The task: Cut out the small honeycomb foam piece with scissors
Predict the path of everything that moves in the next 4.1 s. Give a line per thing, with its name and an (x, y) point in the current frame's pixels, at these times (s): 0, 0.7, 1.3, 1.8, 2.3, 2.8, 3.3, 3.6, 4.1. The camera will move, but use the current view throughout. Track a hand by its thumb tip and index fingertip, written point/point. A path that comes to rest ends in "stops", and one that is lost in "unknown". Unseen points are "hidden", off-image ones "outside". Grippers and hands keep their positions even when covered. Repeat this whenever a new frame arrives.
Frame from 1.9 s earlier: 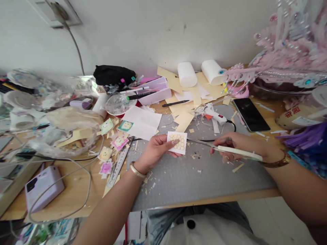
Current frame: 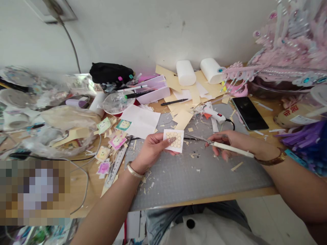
white paper square with yellow honeycomb pattern: (173, 141) (175, 142) (175, 143) (175, 142) (174, 141) (173, 140) (170, 134) stops
scissors with pale green and white handles: (215, 144) (214, 146) (214, 146) (214, 146) (213, 145) (213, 145) (225, 138) (214, 154) (209, 147)
left hand: (176, 140)/(176, 145) (177, 142)/(177, 146) (178, 143)/(178, 147) (177, 142)/(178, 146) (176, 141)/(177, 145) (176, 140)/(177, 145) (172, 134)/(176, 134) stops
right hand: (216, 157)/(206, 149) (212, 158)/(206, 152) (213, 159)/(203, 152) (212, 158)/(205, 151) (210, 151)/(204, 149) (212, 160)/(203, 150) (232, 155)/(200, 134) (217, 166)/(203, 155) (214, 157)/(203, 155)

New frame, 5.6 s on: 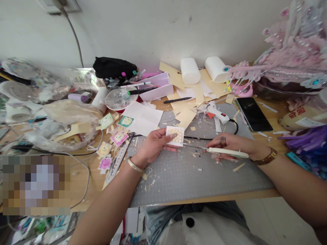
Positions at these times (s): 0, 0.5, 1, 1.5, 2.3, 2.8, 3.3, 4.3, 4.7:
scissors with pale green and white handles: (212, 150) (212, 148) (216, 139) (213, 144) (212, 145) (212, 147) (212, 147) (210, 150) (211, 147)
left hand: (178, 136)/(178, 134) (173, 133)/(175, 130) (172, 132)/(174, 131) (173, 133)/(175, 131) (172, 134)/(174, 131) stops
right hand: (213, 156)/(203, 154) (219, 161)/(203, 149) (218, 141)/(207, 134) (213, 151)/(204, 143) (217, 153)/(206, 146) (216, 153)/(204, 148) (215, 154)/(204, 147) (212, 155)/(202, 148) (215, 156)/(204, 147)

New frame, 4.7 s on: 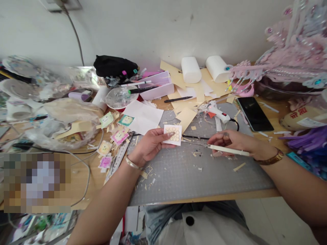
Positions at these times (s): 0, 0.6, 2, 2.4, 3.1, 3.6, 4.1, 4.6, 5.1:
white paper square with yellow honeycomb pattern: (173, 135) (171, 134) (197, 130) (192, 123) (189, 127) (189, 128) (190, 129) (187, 127) (189, 129)
scissors with pale green and white handles: (212, 146) (211, 144) (214, 124) (228, 134) (220, 165) (219, 165) stops
left hand: (173, 135)/(176, 132) (172, 135)/(175, 132) (203, 133)/(197, 132) (196, 124)/(190, 129) (190, 127)/(189, 129) (187, 129)/(189, 129) (188, 131)/(190, 131) (185, 129)/(186, 129) (188, 131)/(189, 131)
right hand: (216, 156)/(205, 146) (216, 156)/(202, 141) (204, 131)/(211, 120) (222, 140)/(218, 134) (215, 175)/(207, 164) (214, 174)/(204, 163) (213, 172)/(203, 162) (212, 176)/(206, 165) (213, 173)/(206, 165)

